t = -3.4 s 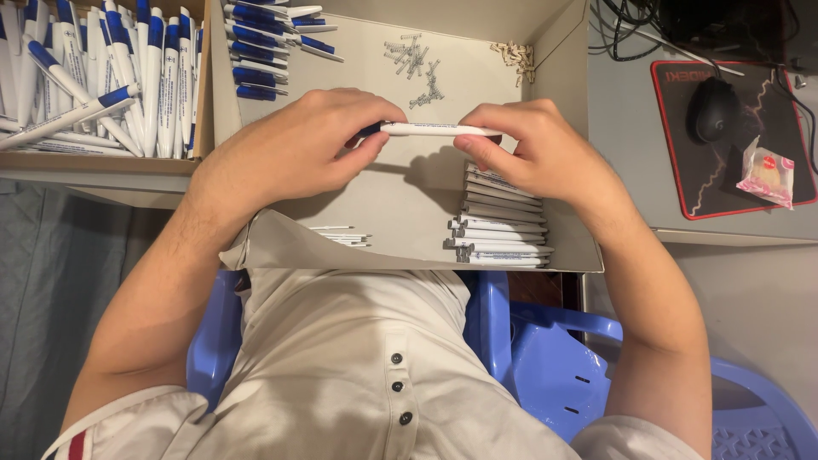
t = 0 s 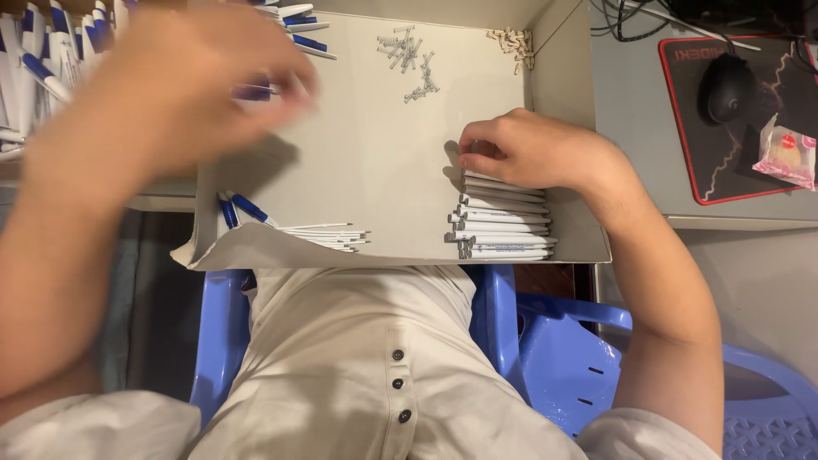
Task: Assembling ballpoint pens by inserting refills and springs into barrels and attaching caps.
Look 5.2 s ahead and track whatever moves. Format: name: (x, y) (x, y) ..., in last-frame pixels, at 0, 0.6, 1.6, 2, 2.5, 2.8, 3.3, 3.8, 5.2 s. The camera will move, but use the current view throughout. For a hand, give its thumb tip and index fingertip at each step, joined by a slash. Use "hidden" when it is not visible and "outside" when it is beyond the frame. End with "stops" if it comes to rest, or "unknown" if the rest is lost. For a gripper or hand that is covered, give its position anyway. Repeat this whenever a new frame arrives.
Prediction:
thin white ink refill: hidden hidden (414, 56) (445, 44) (447, 49) (454, 43) (445, 84) (412, 88) (402, 115)
small metal spring: hidden hidden hidden hidden hidden hidden hidden (451, 91) (422, 120)
left hand: (285, 91)/(296, 91) (297, 238)/(300, 227) (383, 80)/(379, 82) (412, 59)/(421, 56) (412, 63)/(415, 64) (426, 69)/(428, 64) (433, 107)/(426, 103) (420, 100)/(372, 109) (399, 114)/(385, 122)
right hand: (466, 161)/(470, 166) (469, 162)/(466, 164) (463, 164)/(468, 168) (466, 163)/(470, 168) (464, 164)/(470, 171) (462, 130)/(461, 132) (469, 108)/(466, 123) (472, 96)/(472, 102) (468, 151)/(462, 153)

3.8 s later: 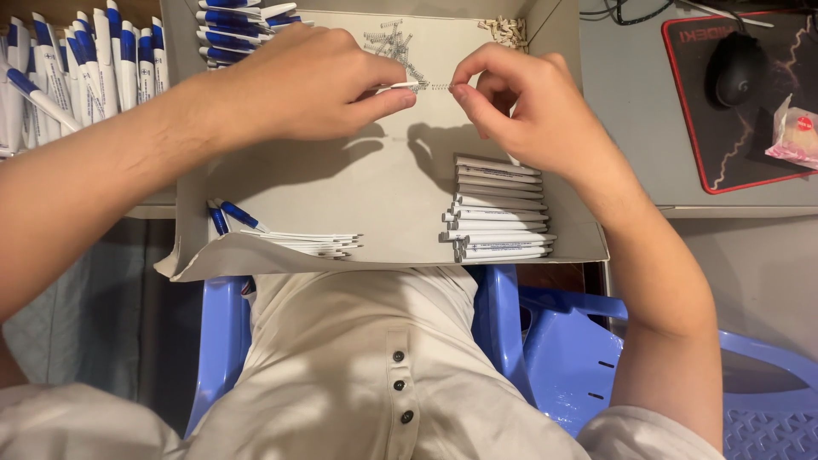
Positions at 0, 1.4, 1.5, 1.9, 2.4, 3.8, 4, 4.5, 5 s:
thin white ink refill: (399, 86) (391, 114) (388, 118) (399, 141) (402, 137) (417, 126) hidden hidden hidden
small metal spring: (438, 87) (411, 118) (406, 125) (409, 145) (413, 140) hidden hidden hidden hidden
white pen barrel: hidden hidden hidden hidden hidden (439, 135) (442, 136) (442, 151) (428, 158)
left hand: (407, 98)/(359, 109) (386, 113)/(374, 121) (380, 120)/(371, 124) (386, 144)/(375, 137) (372, 135)/(372, 135) (414, 99)/(433, 71) (376, 36)/(396, 28) (257, 43)/(269, 47) (277, 43)/(299, 46)
right hand: (459, 92)/(460, 98) (462, 148)/(456, 150) (471, 155)/(466, 158) (477, 153)/(479, 160) (482, 156)/(479, 161) (444, 144)/(442, 133) (445, 141)/(443, 131) (438, 141)/(444, 135) (439, 144)/(431, 135)

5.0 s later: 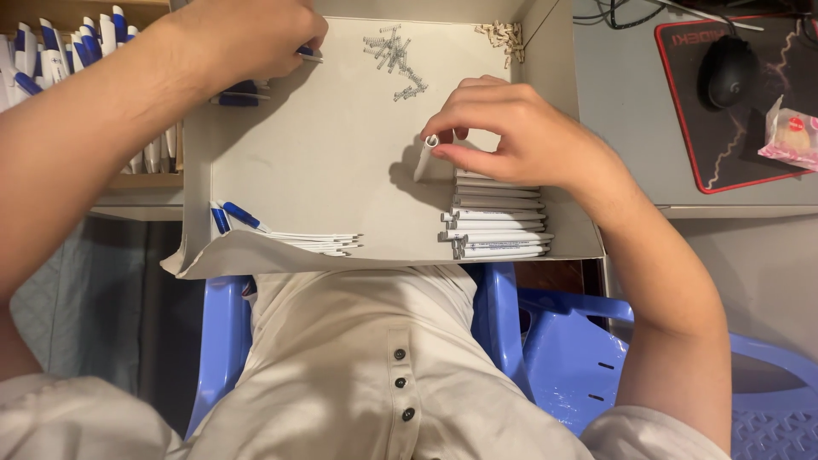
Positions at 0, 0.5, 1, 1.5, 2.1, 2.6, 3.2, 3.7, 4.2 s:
white pen barrel: (426, 158) (427, 157) (426, 158) (428, 160) (443, 148) stops
blue and white pen cap: (307, 52) (389, 83) (406, 151) (396, 156) (394, 168) (382, 176) (378, 183) (374, 183) (371, 182)
small beige clicker piece: hidden hidden hidden hidden hidden hidden (461, 123) (460, 148) (448, 150)
left hand: (278, 49)/(299, 52) (387, 95)/(400, 84) (399, 161)/(416, 152) (388, 166)/(430, 145) (390, 173)/(435, 149) (387, 185)/(438, 157) (383, 192)/(438, 162) (378, 192)/(437, 162) (375, 193)/(436, 161)
right hand: (436, 145)/(429, 137) (438, 147)/(431, 137) (440, 147)/(432, 139) (441, 148)/(437, 143) (524, 44)/(522, 58) (525, 53)/(521, 61) (463, 122)/(465, 128) (462, 148)/(462, 150) (457, 150)/(452, 147)

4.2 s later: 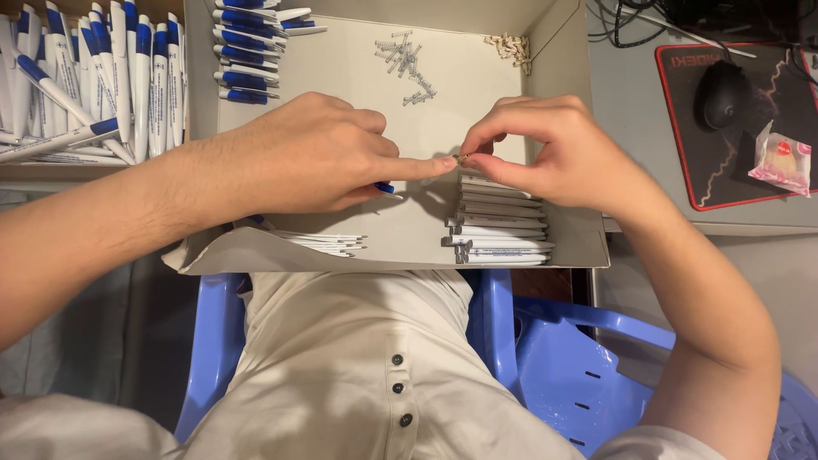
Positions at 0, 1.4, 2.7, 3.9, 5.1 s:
white pen barrel: (454, 161) (437, 168) (435, 172) (485, 149) (474, 148)
blue and white pen cap: (386, 188) (425, 139) hidden (420, 143) (408, 142)
left hand: (384, 197)/(447, 168) (428, 149)/(437, 143) (414, 147)/(426, 160) (424, 163)/(426, 133) (426, 160)/(427, 138)
right hand: (470, 160)/(466, 156) (460, 156)/(455, 148) (457, 175)/(475, 125) (457, 148)/(458, 144) (441, 155)/(440, 138)

